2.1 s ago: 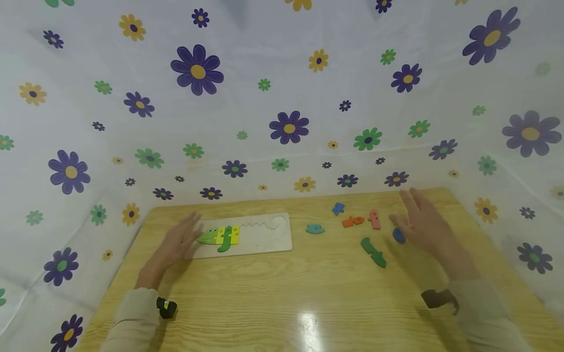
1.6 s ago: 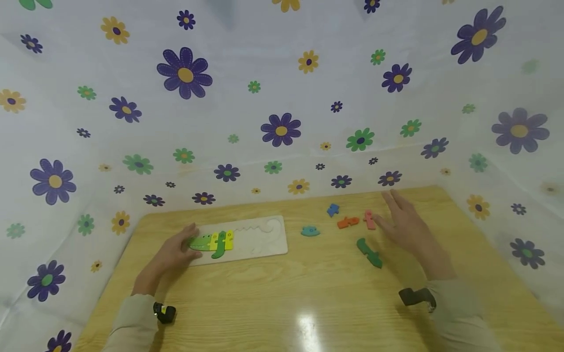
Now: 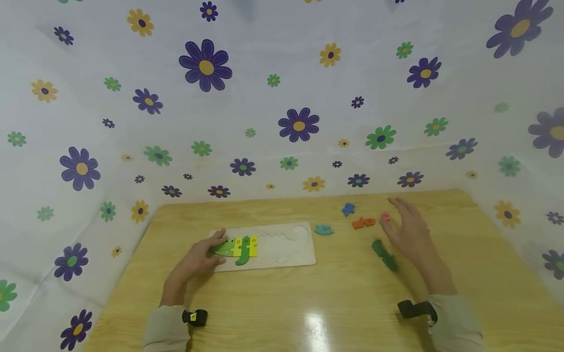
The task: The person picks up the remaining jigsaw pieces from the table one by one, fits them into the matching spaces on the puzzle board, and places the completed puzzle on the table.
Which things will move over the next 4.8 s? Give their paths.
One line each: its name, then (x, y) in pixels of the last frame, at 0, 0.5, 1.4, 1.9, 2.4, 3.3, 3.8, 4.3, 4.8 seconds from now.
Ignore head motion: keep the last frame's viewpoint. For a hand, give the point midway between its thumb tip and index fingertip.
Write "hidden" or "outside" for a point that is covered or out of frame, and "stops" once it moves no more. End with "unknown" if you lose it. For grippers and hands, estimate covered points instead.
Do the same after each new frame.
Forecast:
wooden crocodile puzzle board: (263, 246) (267, 251) (287, 262) (292, 265) (293, 267) (297, 265) stops
orange puzzle piece: (363, 223) (363, 223) (363, 223) (362, 222) (361, 223) (370, 225) (373, 222) (378, 222) (378, 222)
left hand: (228, 245) (233, 249) (252, 258) (257, 259) (258, 259) unknown
right hand: (382, 209) (379, 206) (364, 215) (360, 219) (357, 222) (365, 224) (369, 222) (375, 222) (374, 223)

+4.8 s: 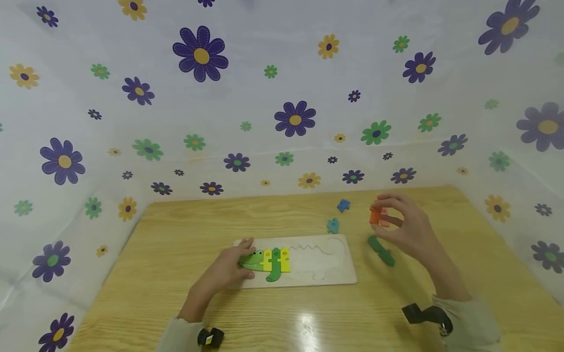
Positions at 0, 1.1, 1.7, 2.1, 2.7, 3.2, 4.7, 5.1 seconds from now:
orange puzzle piece: (375, 216) (368, 213) (358, 215) (352, 219) (345, 222) (337, 225) (317, 231) (314, 233)
right hand: (372, 217) (365, 217) (356, 221) (350, 224) (343, 227) (336, 231) (316, 234) (313, 237)

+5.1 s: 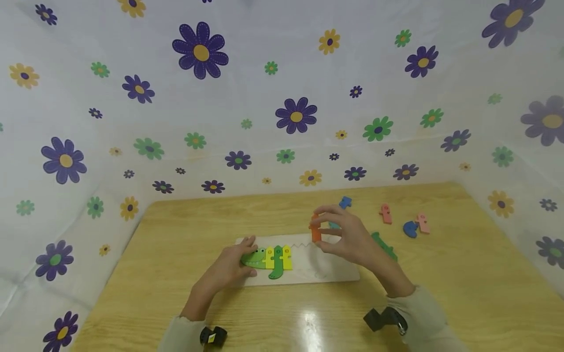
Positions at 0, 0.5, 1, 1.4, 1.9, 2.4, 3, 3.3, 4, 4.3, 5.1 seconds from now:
orange puzzle piece: (316, 231) (313, 232) (309, 236) (304, 241) (302, 244) (301, 246) (299, 248) (298, 250) (296, 253) stops
right hand: (315, 235) (312, 236) (307, 241) (303, 245) (302, 247) (301, 250) (299, 251) (297, 252) (296, 255) stops

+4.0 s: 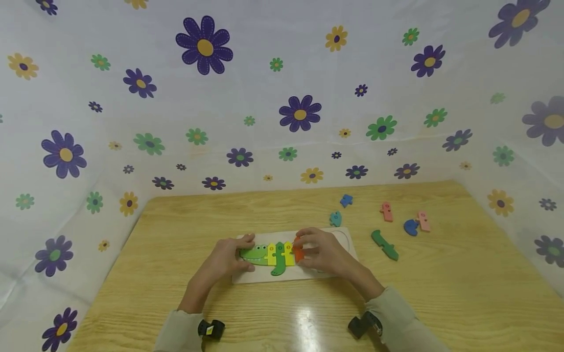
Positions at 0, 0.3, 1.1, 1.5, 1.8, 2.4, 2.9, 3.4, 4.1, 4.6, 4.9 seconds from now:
right hand: (298, 253) (297, 255) (297, 257) (297, 257) (298, 257) (299, 252) (308, 244) (314, 236) (324, 228) (332, 223) (338, 220)

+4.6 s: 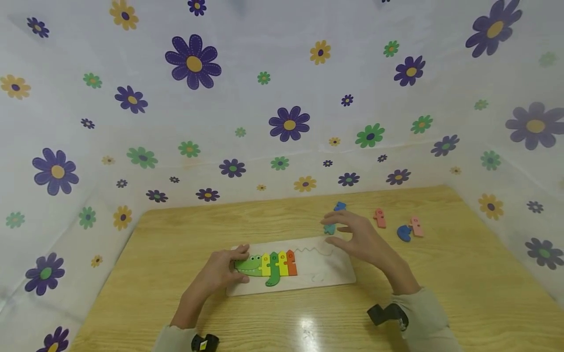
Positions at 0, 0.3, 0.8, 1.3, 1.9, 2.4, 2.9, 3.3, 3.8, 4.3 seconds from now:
right hand: (324, 230) (330, 227) (343, 217) (355, 212) (369, 208) (377, 206) (389, 205) (400, 204) (408, 209) (411, 213)

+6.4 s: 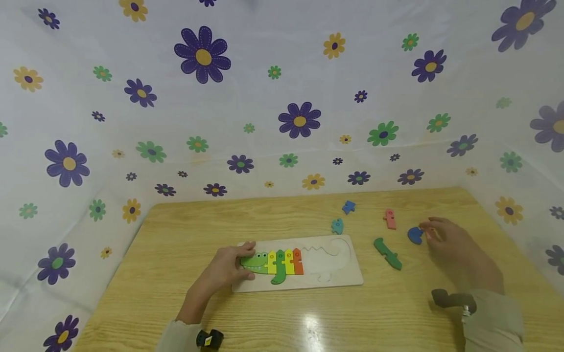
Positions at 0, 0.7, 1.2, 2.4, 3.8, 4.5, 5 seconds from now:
light pink puzzle piece: (430, 234) (432, 232) (432, 231) (433, 225) (433, 216) (429, 212) (425, 212)
right hand: (420, 228) (424, 227) (425, 227) (426, 222) (427, 216) (423, 213) (419, 213)

